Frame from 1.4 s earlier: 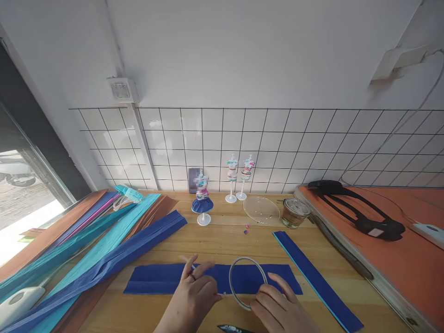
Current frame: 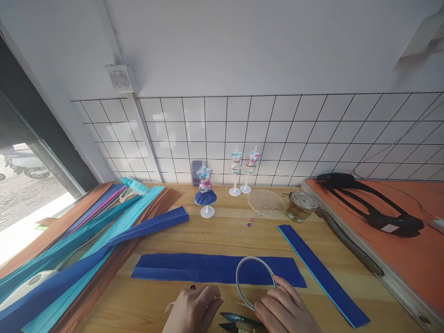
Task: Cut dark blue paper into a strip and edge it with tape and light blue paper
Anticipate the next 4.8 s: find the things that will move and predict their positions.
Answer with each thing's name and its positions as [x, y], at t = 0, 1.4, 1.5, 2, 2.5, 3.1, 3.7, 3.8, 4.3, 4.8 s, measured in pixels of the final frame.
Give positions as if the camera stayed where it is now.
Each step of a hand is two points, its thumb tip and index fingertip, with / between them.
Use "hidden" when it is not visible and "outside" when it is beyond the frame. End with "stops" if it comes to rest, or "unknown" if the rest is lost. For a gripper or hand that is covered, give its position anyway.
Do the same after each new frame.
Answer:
thin roll of white double-sided tape: [256, 283] [221, 321] [216, 317] [201, 299] [201, 288] [199, 290] [201, 286] [202, 286] [198, 288] [198, 288]
left hand: [217, 297]/[218, 303] [141, 293]/[130, 307] [134, 289]/[125, 301] [125, 282]/[121, 287] [131, 274]/[127, 284] [127, 278]/[126, 283] stops
right hand: [268, 307]/[256, 308] [210, 309]/[208, 318] [203, 302]/[203, 316] [190, 285]/[173, 293] [189, 279]/[177, 281] [187, 278]/[176, 292] [189, 278]/[180, 282] [189, 278]/[182, 280] [185, 281]/[175, 285] [186, 281]/[176, 285]

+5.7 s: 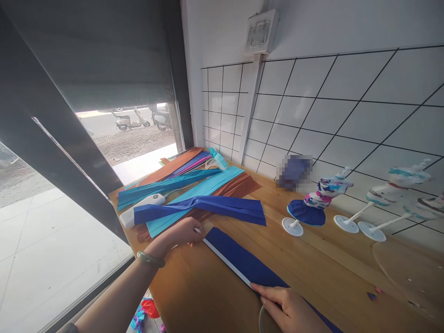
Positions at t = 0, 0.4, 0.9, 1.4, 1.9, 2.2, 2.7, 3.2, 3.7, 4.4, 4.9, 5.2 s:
thin roll of white double-sided tape: [276, 321] [276, 321] [276, 322] [276, 325] [278, 332] [279, 331] [279, 332] outside outside outside outside outside
left hand: [202, 238]/[200, 241] [200, 238]/[200, 241] [199, 238]/[200, 242] [198, 239]/[199, 243] [199, 238]/[200, 242] [199, 239]/[200, 242] [198, 239]/[201, 242] [200, 239]/[201, 241] [198, 230]/[204, 226] [241, 300]/[250, 294] [237, 296]/[250, 283] [236, 295]/[251, 283]
right hand: [261, 296]/[248, 286] [261, 297]/[248, 286] [260, 295]/[248, 285] [261, 296]/[247, 285] [262, 297]/[247, 287] [262, 297]/[246, 285] [262, 296]/[246, 285] [260, 300]/[246, 294] [260, 297]/[249, 301] [262, 303]/[247, 293] [278, 314]/[265, 291] [287, 317]/[271, 308]

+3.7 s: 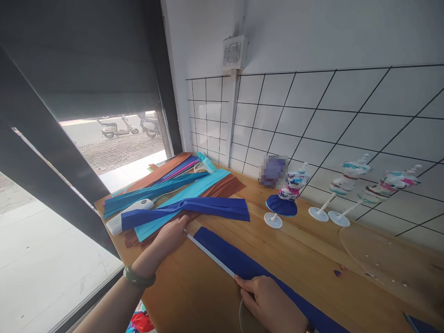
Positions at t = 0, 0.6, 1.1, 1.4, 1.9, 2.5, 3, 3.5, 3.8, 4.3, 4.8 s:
thin roll of white double-sided tape: [258, 317] [260, 321] [271, 330] [277, 332] outside outside stops
left hand: [186, 230]/[192, 226] [227, 291]/[236, 284] [223, 288]/[235, 274] [223, 287]/[236, 274] [223, 289]/[236, 277] [226, 293]/[239, 281] [228, 294]/[239, 282] [228, 295]/[239, 281] [228, 295]/[240, 282] [226, 294]/[237, 275] [228, 294]/[233, 270]
right hand: [242, 283]/[233, 289] [244, 289]/[232, 283] [257, 296]/[248, 279] [264, 297]/[252, 292] [276, 301]/[270, 314] [284, 305]/[283, 317] [286, 292]/[288, 298] [278, 281]/[281, 291] [271, 277]/[271, 282] [272, 274]/[270, 281] [254, 284]/[245, 281]

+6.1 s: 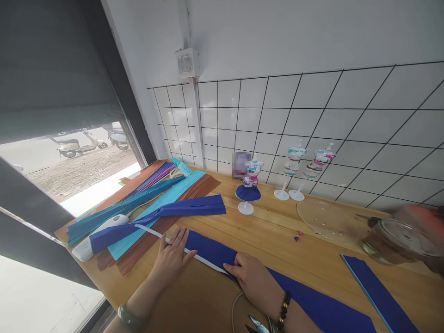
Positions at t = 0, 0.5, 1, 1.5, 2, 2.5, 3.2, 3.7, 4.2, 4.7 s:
thin roll of white double-sided tape: [251, 318] [251, 318] [250, 322] [261, 317] [290, 319] [300, 320] [300, 327] [300, 330] [296, 318] [300, 323]
left hand: [195, 251]/[191, 230] [215, 264]/[212, 242] [215, 263]/[216, 243] [214, 264]/[218, 245] [214, 263]/[217, 243] [215, 263]/[217, 242] [235, 261]/[237, 241] [233, 256]/[238, 248] [232, 271]/[234, 279] [234, 275]/[235, 279]
right hand: [232, 269]/[223, 269] [234, 269]/[223, 267] [260, 304]/[259, 306] [259, 292]/[251, 296] [270, 285]/[268, 297] [280, 296]/[273, 307] [276, 306]/[281, 316] [283, 296]/[281, 306] [278, 288]/[287, 302] [280, 292]/[295, 307]

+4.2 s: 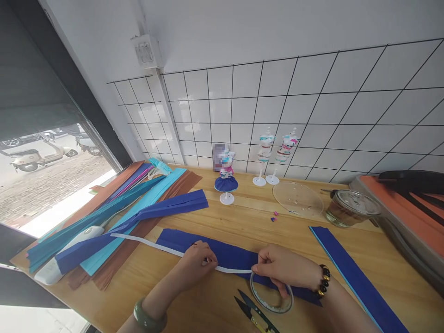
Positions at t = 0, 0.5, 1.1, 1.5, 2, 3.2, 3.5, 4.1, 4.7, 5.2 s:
thin roll of white double-sided tape: [271, 290] [274, 294] [276, 299] [276, 301] [276, 302] [276, 306] [277, 306] [280, 309] [282, 306] [292, 313]
left hand: [214, 261]/[216, 268] [216, 265]/[217, 269] [217, 262]/[218, 266] [217, 263]/[218, 266] [220, 264]/[218, 261] [232, 260]/[223, 254] [205, 244]/[208, 248] [222, 290]/[228, 263] [244, 308]/[247, 268] [241, 310]/[248, 270]
right hand: [255, 268]/[263, 278] [257, 271]/[269, 282] [261, 274]/[272, 285] [261, 273]/[270, 291] [261, 271]/[271, 289] [262, 276]/[269, 289] [266, 278]/[272, 292] [266, 279]/[270, 295] [260, 270]/[274, 293] [280, 279]/[276, 281]

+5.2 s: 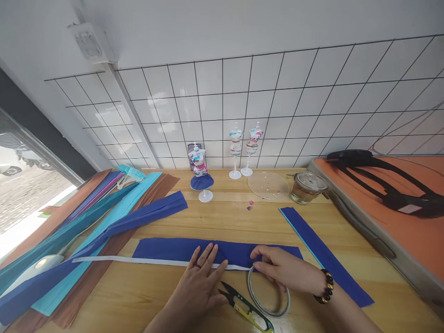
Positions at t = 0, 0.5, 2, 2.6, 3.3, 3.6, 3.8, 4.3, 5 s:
thin roll of white double-sided tape: [268, 290] [273, 279] [282, 287] [283, 290] [284, 291] [284, 291] [285, 292] stops
left hand: [225, 302]/[229, 262] [229, 306]/[234, 264] [251, 311]/[245, 265] [254, 315]/[249, 269] [259, 316]/[253, 266] [260, 317]/[255, 267] [262, 318]/[257, 268] [270, 323]/[262, 267] [270, 321]/[261, 268]
right hand: [256, 263]/[254, 265] [257, 256]/[256, 263] [265, 264]/[262, 270] [265, 266]/[262, 272] [268, 269]/[262, 274] [268, 269]/[261, 273] [267, 270]/[261, 274] [267, 270]/[261, 275] [271, 268]/[266, 274]

